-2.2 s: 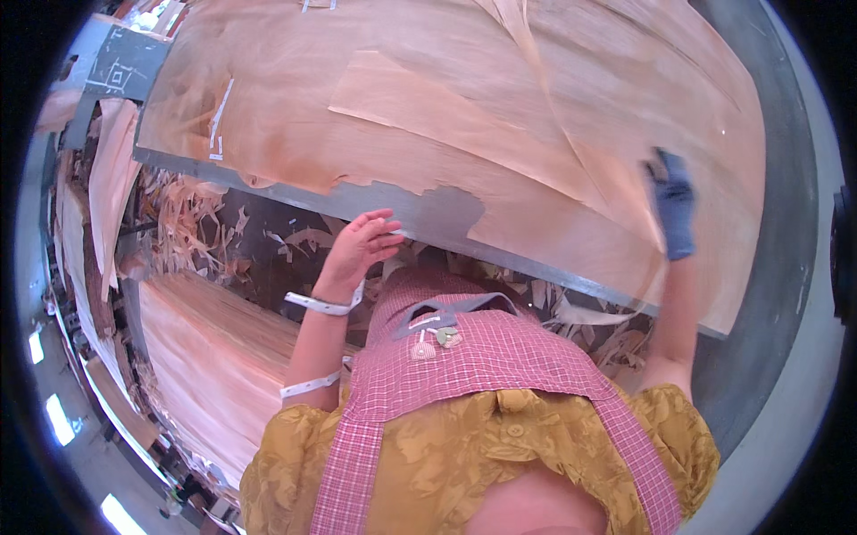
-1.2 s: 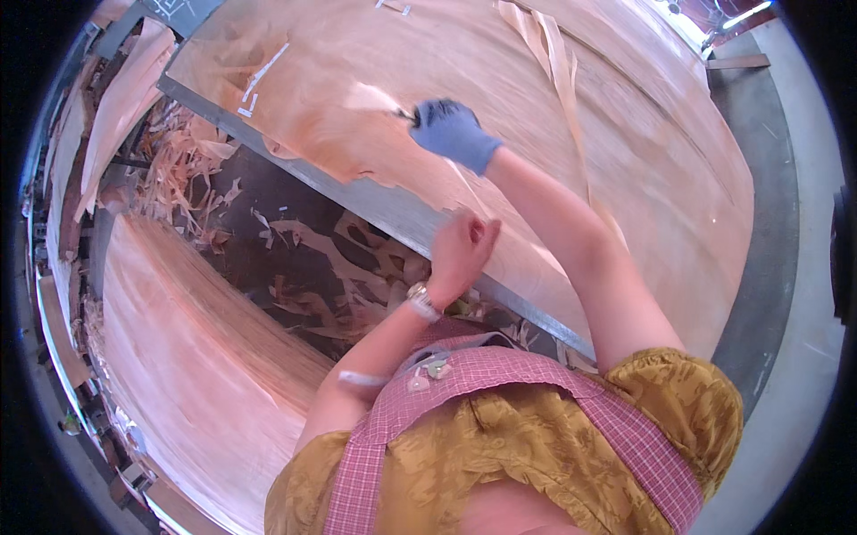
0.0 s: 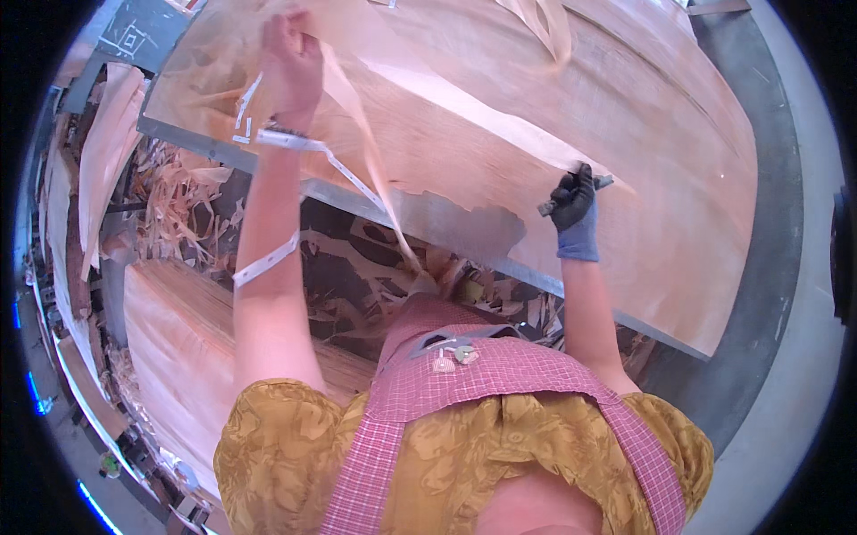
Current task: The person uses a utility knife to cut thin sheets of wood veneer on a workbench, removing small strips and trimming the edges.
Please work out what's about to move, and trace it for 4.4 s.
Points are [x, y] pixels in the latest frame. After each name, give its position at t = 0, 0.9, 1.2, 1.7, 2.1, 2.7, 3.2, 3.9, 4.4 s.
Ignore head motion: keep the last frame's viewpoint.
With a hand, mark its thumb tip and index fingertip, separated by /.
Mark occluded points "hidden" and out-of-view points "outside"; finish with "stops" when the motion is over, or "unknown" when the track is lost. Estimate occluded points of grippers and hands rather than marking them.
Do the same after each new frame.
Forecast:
utility knife: [576, 195] [555, 240] [565, 242] [555, 241] [555, 230] [563, 234] [569, 232] [544, 216] [342, 173]
long veneer strip: [469, 107] [438, 159] [461, 175] [439, 199] [425, 198] [426, 194] [424, 196] [432, 198] [438, 202]
white perforated tape strip: [308, 144] [342, 357] [426, 214] [380, 256] [346, 249] [326, 230] [334, 233] [325, 250] [327, 244]
white perforated tape strip: [266, 261] [340, 432] [394, 297] [372, 335] [350, 326] [331, 308] [338, 314] [328, 331] [336, 327]
left hand: [306, 29]/[304, 15] [396, 279]/[389, 280] [459, 145]/[424, 157] [381, 174]/[376, 175] [342, 172]/[343, 179] [331, 171]/[324, 176] [336, 173]/[319, 182] [348, 183]/[322, 165] [356, 184]/[294, 159]
right hand: [588, 165]/[577, 176] [561, 216]/[556, 218] [569, 223]/[562, 225] [542, 256]/[558, 231] [538, 246]/[553, 220] [544, 246]/[558, 222] [547, 246]/[561, 224] [530, 226]/[537, 211] [358, 177]/[355, 165]

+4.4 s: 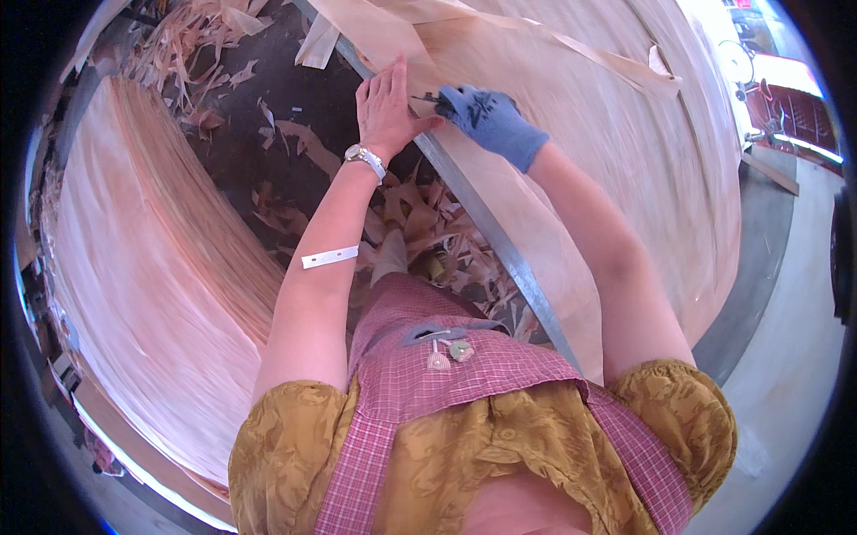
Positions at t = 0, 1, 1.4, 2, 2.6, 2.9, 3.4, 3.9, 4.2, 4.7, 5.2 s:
utility knife: [437, 100] [502, 147] [541, 204] [563, 236] [567, 261] [542, 297] [583, 292] [563, 286] [559, 253] stops
long veneer strip: [495, 187] [522, 216] [512, 211] [511, 207] [515, 209] [518, 210] [522, 212] [505, 197] [494, 187] [499, 192] [499, 192]
narrow curled veneer offcut: hidden hidden hidden hidden hidden hidden hidden hidden [447, 13] outside [452, 42]
white perforated tape strip: [371, 160] [430, 194] [440, 203] [494, 272] hidden hidden hidden hidden [423, 215] [305, 160] hidden
white perforated tape strip: [329, 257] [367, 288] [380, 293] [422, 332] [416, 333] [417, 333] [417, 326] [398, 325] [332, 261] [243, 243] [308, 330]
left hand: [441, 121]/[401, 52] [483, 152]/[472, 111] [487, 161]/[482, 127] [539, 230]/[546, 211] [545, 262]/[571, 244] [543, 264]/[570, 244] [542, 266]/[564, 240] [531, 245]/[544, 232] [464, 130]/[489, 110] [288, 99]/[284, 97] [401, 181]/[413, 157]
right hand: [450, 116]/[454, 102] [510, 156]/[514, 149] [544, 215]/[552, 211] [569, 248]/[571, 243] [571, 278]/[573, 270] [533, 320]/[545, 309] [573, 301]/[587, 291] [554, 301]/[551, 300] [549, 256]/[541, 257] stops

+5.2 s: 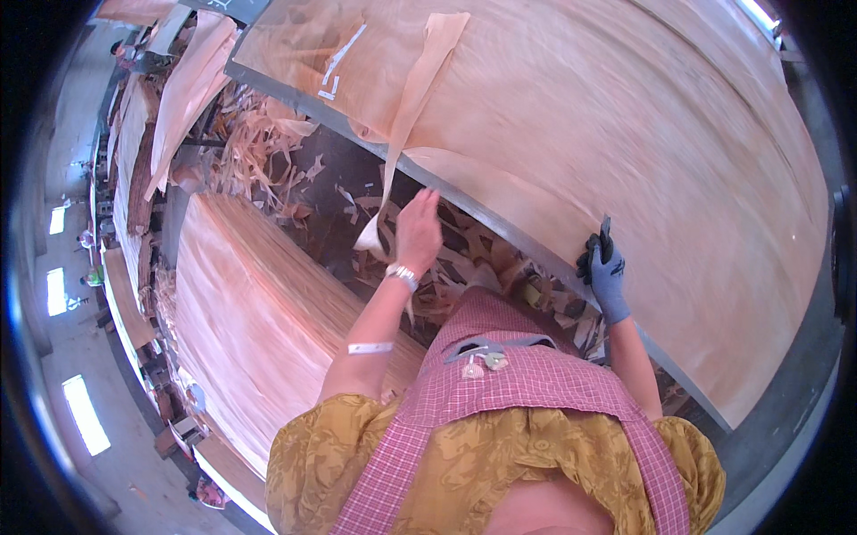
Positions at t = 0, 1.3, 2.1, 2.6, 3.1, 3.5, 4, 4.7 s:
utility knife: [605, 234] [490, 226] [483, 163] [547, 192] [577, 209] [629, 269] [617, 324] [606, 236]
white perforated tape strip: hidden [459, 209] [458, 166] [522, 184] [538, 254] [595, 306] [608, 312] [571, 280]
white perforated tape strip: [371, 348] [380, 310] [386, 308] [369, 298] [405, 295] [448, 337] [458, 337] [447, 310]
left hand: [425, 216]/[428, 193] [460, 178]/[449, 157] [443, 176]/[448, 150] [440, 172]/[454, 150] [531, 222]/[546, 200] [592, 293]/[613, 265] [591, 307]/[621, 282] [580, 245]/[599, 233]
right hand: [594, 240]/[589, 245] [478, 239]/[473, 226] [471, 177]/[466, 183] [527, 202]/[526, 206] [563, 228]/[563, 232] [616, 275]/[629, 279] [611, 322]/[615, 311] [599, 246]/[600, 252]

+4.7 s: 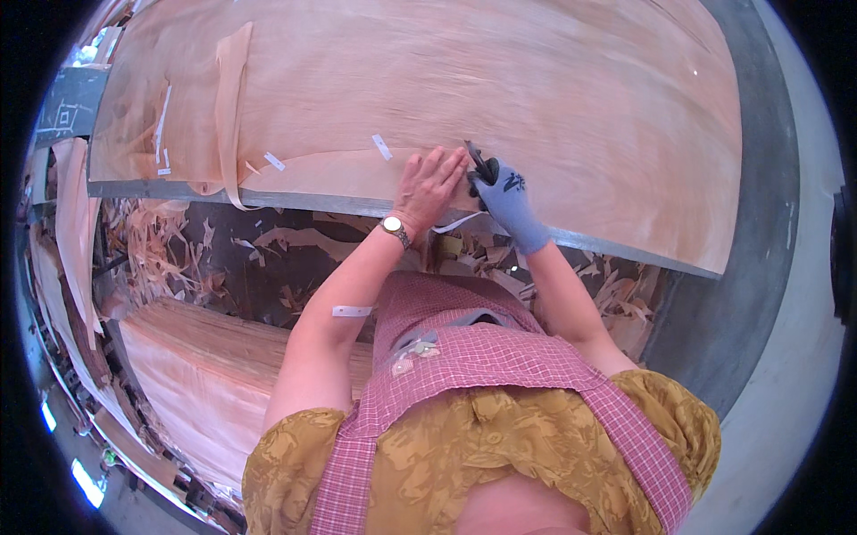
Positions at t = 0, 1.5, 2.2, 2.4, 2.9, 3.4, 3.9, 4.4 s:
utility knife: [477, 158] [292, 149] [286, 154] [296, 159] [318, 151] [389, 159] [449, 153] [439, 117]
white perforated tape strip: [462, 219] [276, 166] [293, 199] [285, 180] [291, 172] [355, 172] [433, 184] hidden
white perforated tape strip: [351, 312] [291, 354] [270, 342] [266, 340] [265, 341] [290, 346] [320, 324] [280, 282]
left hand: [452, 181]/[465, 158] [284, 203]/[266, 183] [264, 197]/[261, 170] [264, 199]/[261, 170] [261, 200]/[261, 170] [336, 188]/[334, 155] [410, 183]/[414, 154] [353, 138]/[351, 111]
right hand: [473, 172]/[478, 176] [291, 174]/[293, 171] [287, 172]/[293, 171] [307, 174]/[315, 171] [325, 168]/[335, 166] [373, 182]/[374, 189] [432, 170]/[431, 176] [423, 131]/[422, 132]

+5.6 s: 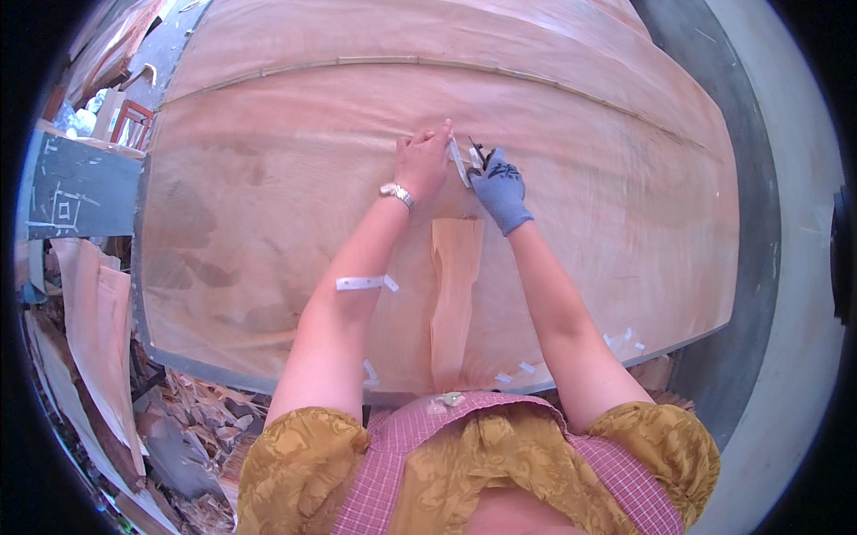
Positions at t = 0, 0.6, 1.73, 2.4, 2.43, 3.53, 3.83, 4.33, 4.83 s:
utility knife: [479, 155] [563, 263] [575, 366] [574, 365] [575, 367] [627, 373] [635, 382] [635, 381] [643, 383]
large wood veneer sheet: [462, 207] [462, 207] [479, 213] [472, 219] [472, 219] [511, 250] [517, 241] [510, 234] [515, 231]
long veneer strip: [569, 368] [569, 368] [558, 361] [565, 372] [565, 372] [558, 406] [556, 403] [548, 403] [552, 408]
narrow curled veneer offcut: [454, 301] [512, 322] hidden hidden hidden hidden hidden hidden hidden
white perforated tape strip: [363, 282] [321, 384] [380, 472] [398, 482] [399, 483] [375, 525] [368, 508] [376, 498] [382, 501]
left hand: [444, 151]/[446, 120] [380, 190]/[380, 178] [366, 357]/[370, 369] [385, 360]/[384, 360] [386, 361]/[385, 361] [358, 409]/[366, 405] [349, 402]/[350, 392] [354, 400]/[353, 390] [365, 405]/[364, 395]
right hand: [468, 168]/[488, 164] [548, 283]/[543, 264] [574, 371]/[576, 359] [572, 367]/[574, 358] [574, 367]/[576, 358] [656, 368]/[642, 357] [656, 365]/[650, 369] [655, 366]/[648, 373] [657, 370]/[655, 373]

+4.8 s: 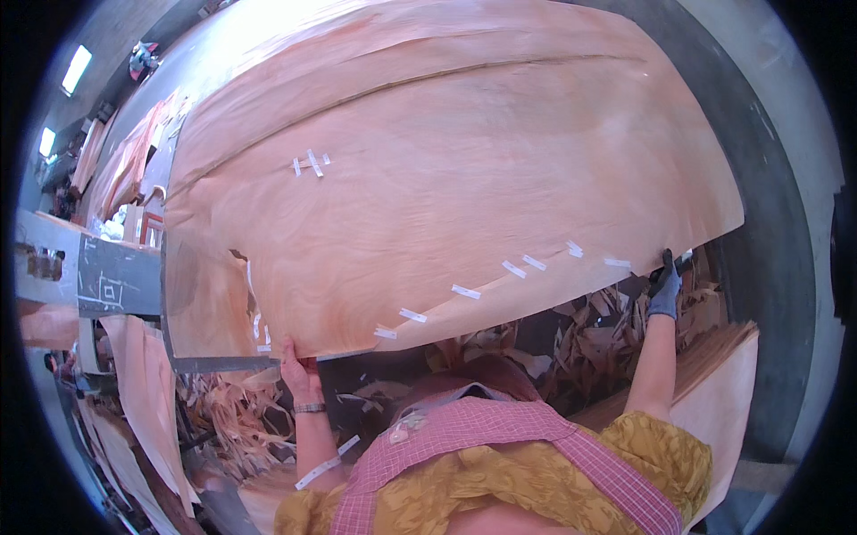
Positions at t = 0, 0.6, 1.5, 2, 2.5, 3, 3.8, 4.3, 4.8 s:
utility knife: [659, 276] [658, 268] [575, 235] [301, 228] [278, 206] [302, 170] [326, 157] [350, 138] [290, 129]
large wood veneer sheet: [428, 181] [409, 189] [331, 196] [334, 198] [317, 205] [324, 200] [345, 187] [326, 191] [321, 183]
long veneer strip: [475, 308] [488, 315] [413, 300] hidden hidden hidden hidden hidden hidden
white perforated tape strip: [324, 465] [353, 487] [265, 390] [269, 408] [283, 434] [298, 467] [293, 446] [290, 433] [285, 436]
left hand: [285, 338]/[290, 334] [295, 363]/[297, 359] [222, 311]/[223, 332] [220, 320]/[227, 326] [226, 332]/[234, 346] [291, 335]/[313, 342] unknown
right hand: [667, 249]/[667, 255] [661, 243]/[665, 240] [560, 229]/[568, 223] [297, 241]/[299, 232] [283, 215]/[280, 193] [306, 177]/[304, 161] [337, 176]/[330, 159] [346, 146]/[343, 133] [290, 129]/[295, 119]

